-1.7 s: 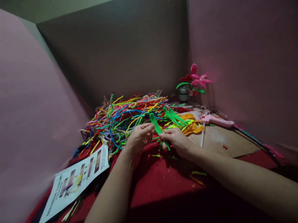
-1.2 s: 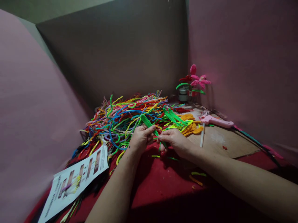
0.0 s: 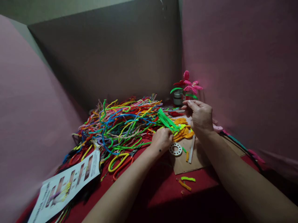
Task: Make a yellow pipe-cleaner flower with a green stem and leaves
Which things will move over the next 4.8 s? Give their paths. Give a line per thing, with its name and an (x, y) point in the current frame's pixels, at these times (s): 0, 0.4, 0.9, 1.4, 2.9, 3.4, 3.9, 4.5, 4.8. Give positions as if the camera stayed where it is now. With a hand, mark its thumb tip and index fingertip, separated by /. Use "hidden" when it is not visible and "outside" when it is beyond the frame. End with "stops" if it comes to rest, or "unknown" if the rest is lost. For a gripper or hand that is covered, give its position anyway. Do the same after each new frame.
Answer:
wire stem with white stamen tip: (187, 104) (195, 101) (168, 121) (151, 123) stops
left hand: (172, 136)/(174, 138) (175, 134)/(176, 135) (169, 127)/(169, 128) (153, 129)/(152, 130) stops
right hand: (187, 102)/(184, 103) (195, 100)/(191, 101) (178, 115)/(174, 115) (180, 128)/(173, 124) (182, 119)/(176, 119) (176, 128)/(176, 129) (172, 121)/(169, 121) (185, 119)/(181, 119) (187, 127)/(180, 129)

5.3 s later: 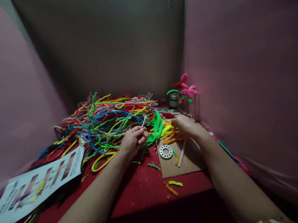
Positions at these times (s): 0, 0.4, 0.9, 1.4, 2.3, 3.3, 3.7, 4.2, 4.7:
wire stem with white stamen tip: (143, 125) (144, 123) (149, 126) (142, 124) (136, 121) (128, 118) (136, 123) (124, 128) (107, 133)
orange-yellow pipe-cleaner petal: (175, 127) (162, 122) (158, 128) (155, 122) (146, 117) (125, 115) (132, 116) (119, 122) (100, 129)
pink hot glue gun: (197, 129) (197, 129) (197, 129) (193, 128) (199, 116) (160, 125) (160, 136) (164, 126) (167, 116)
left hand: (145, 129)/(146, 130) (146, 128)/(145, 128) (153, 134)/(152, 135) (151, 131)/(148, 133) (146, 129)/(142, 130) (136, 122)/(135, 120) (144, 127)/(143, 129) unknown
right hand: (177, 128)/(174, 129) (170, 126)/(165, 125) (164, 128)/(160, 125) (201, 128)/(197, 125) (198, 123)/(194, 121) (162, 133)/(155, 124) (163, 146)/(154, 132) unknown

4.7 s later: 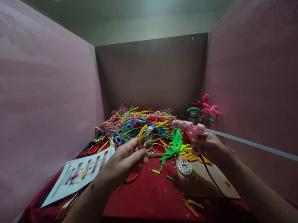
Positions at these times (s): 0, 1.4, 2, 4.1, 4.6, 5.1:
wire stem with white stamen tip: (146, 137) (159, 136) (174, 144) (157, 130) stops
orange-yellow pipe-cleaner petal: (142, 133) (189, 139) (184, 147) (167, 129) stops
pink hot glue gun: (192, 131) (204, 128) (196, 131) (189, 144) stops
left hand: (148, 151)/(150, 147) (160, 140)/(162, 143) (179, 153)/(179, 157) (166, 138)/(165, 137) stops
right hand: (190, 140)/(184, 132) (193, 135)/(192, 133) (188, 141)/(188, 141) (181, 150)/(177, 137) (182, 150)/(176, 138) unknown

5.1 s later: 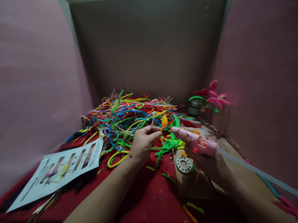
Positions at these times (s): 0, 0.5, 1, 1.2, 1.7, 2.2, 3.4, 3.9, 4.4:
wire stem with white stamen tip: (153, 121) (153, 121) (153, 121) (150, 121) (149, 121) (151, 122) (169, 129) (175, 135) (175, 136)
orange-yellow pipe-cleaner petal: (164, 121) (164, 121) (165, 121) (161, 119) (160, 119) (163, 121) (185, 125) (188, 128) (189, 129)
pink hot glue gun: (195, 143) (196, 143) (197, 143) (200, 140) (231, 160) (231, 166) (236, 170) stops
left hand: (163, 132)/(161, 131) (163, 132)/(161, 131) (163, 132)/(161, 131) (161, 130)/(158, 129) (161, 130)/(157, 129) (163, 132)/(159, 130) (170, 133)/(169, 139) (174, 138)/(174, 142) (176, 140)/(177, 144)

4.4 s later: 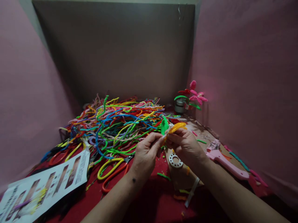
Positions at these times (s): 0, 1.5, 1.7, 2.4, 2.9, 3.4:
wire stem with white stamen tip: (165, 135) (165, 138) (165, 137) (159, 136) (154, 132) (155, 131)
orange-yellow pipe-cleaner petal: (176, 127) (176, 130) (172, 134) (158, 127) (150, 121) (151, 122)
left hand: (166, 139)/(167, 142) (167, 144)/(166, 142) (164, 142)/(166, 145) (163, 138)/(163, 144) (158, 134)/(156, 137) (159, 136)/(158, 138)
right hand: (167, 135)/(169, 135) (165, 136)/(165, 138) (164, 137)/(164, 139) (169, 134)/(167, 132) (190, 136)/(187, 138) (185, 144)/(186, 146)

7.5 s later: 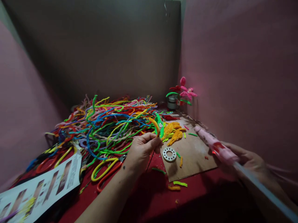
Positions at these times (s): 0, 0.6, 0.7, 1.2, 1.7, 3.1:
orange-yellow pipe-cleaner petal: (168, 130) (167, 128) (167, 128) (168, 127) (165, 126) (165, 123)
pink hot glue gun: (218, 149) (203, 141) (204, 141) (201, 139) (198, 138) (207, 142)
right hand: (217, 156)/(212, 142) (207, 144)/(206, 138) (207, 143)/(207, 138) (202, 138)/(200, 135) (188, 124)/(185, 125) (161, 134)/(157, 135)

